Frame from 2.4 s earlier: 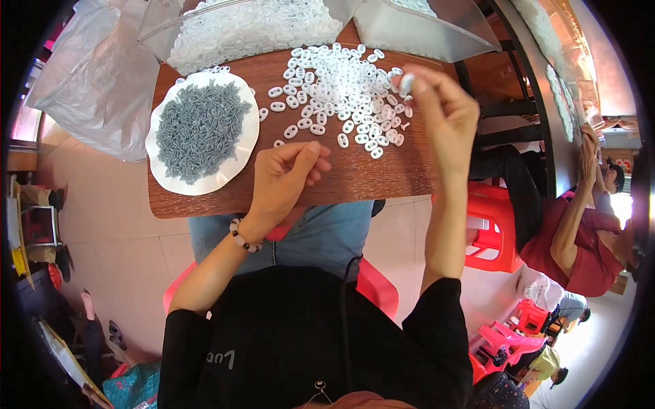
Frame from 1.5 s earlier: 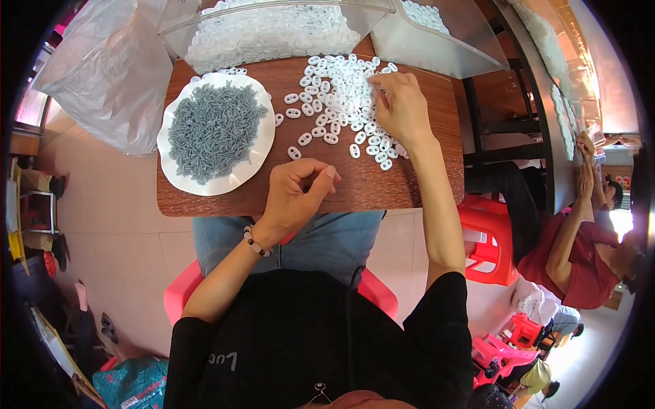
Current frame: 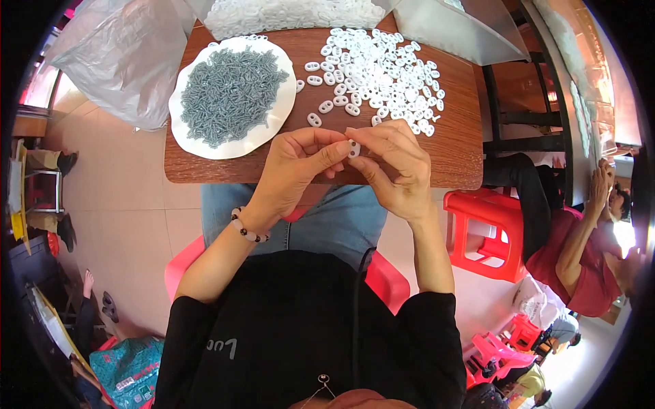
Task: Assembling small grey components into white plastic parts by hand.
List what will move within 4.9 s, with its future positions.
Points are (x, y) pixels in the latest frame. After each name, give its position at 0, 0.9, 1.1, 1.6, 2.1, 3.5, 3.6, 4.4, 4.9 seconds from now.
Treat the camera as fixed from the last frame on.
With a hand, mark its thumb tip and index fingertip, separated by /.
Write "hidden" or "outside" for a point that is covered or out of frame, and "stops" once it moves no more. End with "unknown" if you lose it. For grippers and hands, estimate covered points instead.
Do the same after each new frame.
white oval two-hole plastic shell: (354, 149) (328, 156) (308, 165) (294, 168) (292, 171) hidden hidden hidden (337, 150)
small white plastic insert: hidden hidden hidden hidden (365, 82) (329, 151) (330, 148) (341, 153) (343, 151)
left hand: (342, 145)/(348, 143) (320, 161)/(329, 150) (304, 160)/(312, 156) (289, 166)/(297, 157) (291, 170)/(296, 164) (330, 159)/(332, 163) (326, 153)/(332, 159) (335, 155)/(342, 161) (334, 150)/(343, 154)
right hand: (358, 159)/(353, 135) (335, 159)/(328, 144) (351, 114)/(346, 101) (360, 68)/(349, 60) (375, 85)/(369, 72) (342, 161)/(339, 151) (340, 157)/(339, 147) (344, 151)/(334, 144) (341, 160)/(340, 145)

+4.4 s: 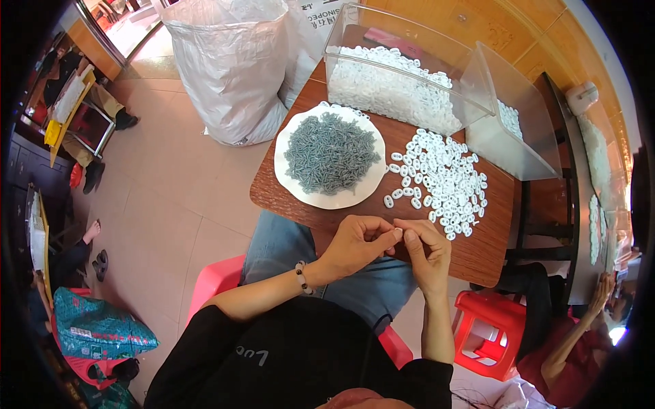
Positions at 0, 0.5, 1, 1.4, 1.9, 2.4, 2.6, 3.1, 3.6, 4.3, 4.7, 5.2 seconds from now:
white oval two-hole plastic shell: hidden (399, 229) (393, 245) (375, 187) (350, 120) (353, 163) (355, 165) (359, 168) hidden hidden (377, 223) (370, 225)
small white plastic insert: (403, 232) (404, 231) (405, 230) (416, 227) (419, 227) (421, 228) (415, 226) (414, 227) (408, 206) hidden hidden (407, 227)
left hand: (399, 232)/(400, 238) (399, 228)/(402, 233) (402, 231)/(404, 237) (349, 183)/(341, 188) (358, 126)/(355, 125) (356, 170)/(357, 166) (350, 187)/(354, 181) (355, 193)/(355, 187) (360, 157)/(357, 151) (400, 211)/(395, 218) (404, 220)/(400, 228) (396, 223)/(393, 227)
right hand: (406, 231)/(399, 223) (399, 237)/(402, 226) (407, 234)/(409, 229) (421, 230)/(419, 229) (420, 230)/(422, 229) (424, 231)/(424, 230) (420, 230)/(419, 228) (419, 231)/(418, 232) (413, 209)/(412, 204) (403, 223)/(407, 218) (411, 231)/(412, 226) (409, 232)/(408, 228)

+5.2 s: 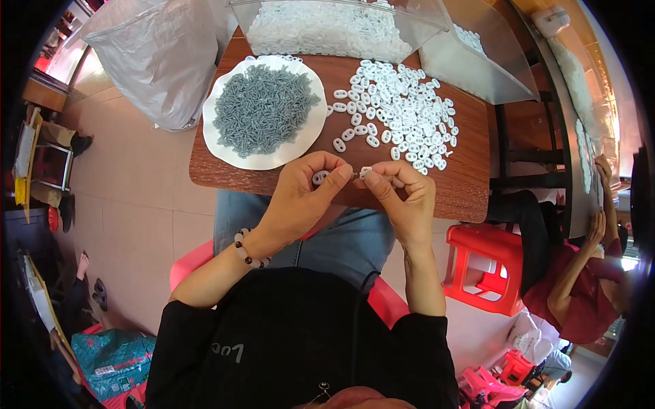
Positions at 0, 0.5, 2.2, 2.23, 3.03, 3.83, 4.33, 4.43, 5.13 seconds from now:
white oval two-hole plastic shell: (320, 178) (322, 181) (320, 184) (320, 184) (321, 183) (350, 176) (382, 184) (382, 185) (370, 183)
small white plastic insert: (365, 172) (366, 177) (357, 184) (357, 184) (361, 176) (384, 166) (393, 166) (394, 167) (395, 171)
small grey spring: (355, 175) (357, 180) (350, 185) (350, 185) (353, 179) (375, 164) (379, 165) (380, 166) (386, 167)
left hand: (350, 169)/(349, 175) (351, 179)/(347, 185) (347, 184)/(341, 187) (346, 184)/(341, 186) (346, 173)/(348, 184) (353, 170)/(364, 155) (382, 188)/(380, 161) (382, 190)/(382, 163) (381, 195)/(386, 189)
right hand: (369, 177)/(367, 172) (372, 179)/(367, 184) (361, 186)/(359, 190) (361, 186)/(359, 190) (365, 179)/(362, 183) (387, 171)/(382, 170) (390, 170)/(393, 169) (391, 171)/(394, 169) (396, 177)/(397, 174)

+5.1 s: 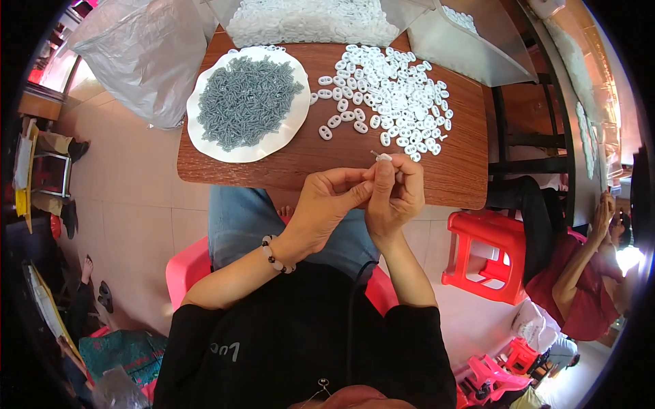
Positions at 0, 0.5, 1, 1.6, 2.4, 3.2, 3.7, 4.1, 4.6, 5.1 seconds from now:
white oval two-hole plastic shell: (358, 171) (349, 169) (345, 167) (342, 167) (342, 170) (339, 176) (346, 178) (343, 143) (344, 145) (358, 142)
small white plastic insert: (384, 157) (373, 169) (365, 173) (361, 173) (356, 173) (349, 179) (353, 181) (359, 152) (352, 146) (345, 140)
small grey spring: (374, 153) (361, 166) (355, 172) (351, 173) hidden hidden hidden hidden hidden hidden
left hand: (369, 183)/(376, 176) (335, 165)/(351, 164) (330, 163)/(345, 161) (330, 164)/(344, 161) (334, 170)/(342, 162) (329, 175)/(339, 169) (334, 177)/(345, 183) (339, 141)/(340, 144) (342, 138)/(345, 139) (335, 144)/(340, 151)
right hand: (384, 164)/(385, 160) (376, 170)/(374, 176) (369, 175)/(368, 181) (363, 177)/(364, 182) (356, 177)/(357, 182) (346, 186)/(349, 190) (350, 190)/(355, 193) (358, 158)/(365, 162) (356, 155)/(358, 141) (370, 143)/(373, 141)

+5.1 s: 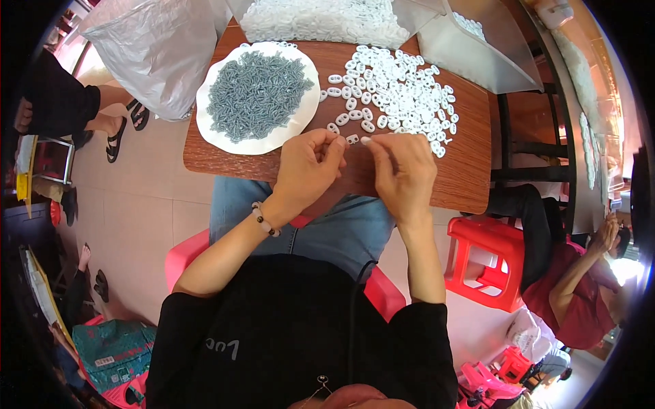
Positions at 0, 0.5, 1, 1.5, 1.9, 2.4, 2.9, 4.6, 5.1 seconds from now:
white oval two-hole plastic shell: (365, 141) (367, 145) (358, 149) (360, 142) (363, 146) (367, 150) (362, 150) (378, 144) (375, 145)
left hand: (342, 142)/(347, 149) (345, 151)/(346, 150) (352, 152)/(354, 144) (350, 144)/(353, 146) (347, 146)/(350, 144) (348, 152)/(356, 141) (351, 161)/(361, 141) (348, 151)/(349, 148) (349, 153)/(350, 150)
right hand: (378, 143)/(380, 141) (373, 152)/(378, 150) (370, 156)/(372, 153) (365, 147)/(370, 142) (379, 144)/(385, 145) (375, 149)/(374, 150) (370, 142)/(363, 153) (386, 148)/(386, 143) (380, 150)/(382, 142)

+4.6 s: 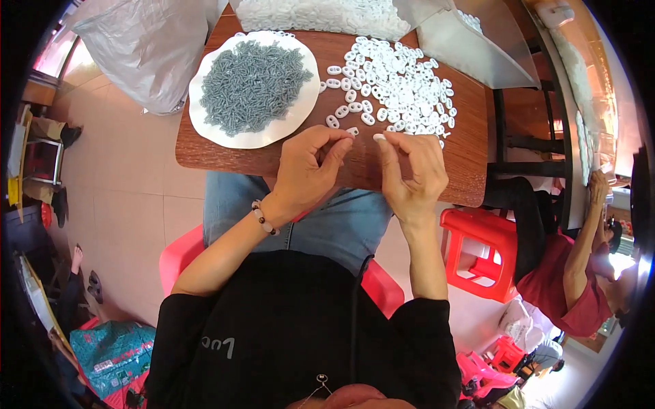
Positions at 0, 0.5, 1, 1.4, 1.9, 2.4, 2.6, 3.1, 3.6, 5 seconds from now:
white oval two-hole plastic shell: (380, 137) (375, 139) (364, 144) (365, 145) (375, 144) (368, 154) (367, 155) (364, 154) (365, 153) (364, 133)
left hand: (348, 145)/(349, 140) (349, 146)/(349, 143) (357, 152)/(359, 140) (350, 146)/(356, 136) (346, 144)/(352, 133) (357, 161)/(367, 145) (357, 158)/(365, 144) (359, 159)/(362, 148) (354, 158)/(360, 148) (336, 143)/(341, 137)
right hand: (387, 142)/(388, 137) (380, 143)/(383, 135) (370, 150)/(369, 140) (373, 153)/(377, 150) (378, 151)/(382, 147) (380, 154)/(370, 160) (377, 152)/(369, 161) (373, 149)/(364, 163) (373, 154)/(365, 154) (372, 139)/(369, 128)

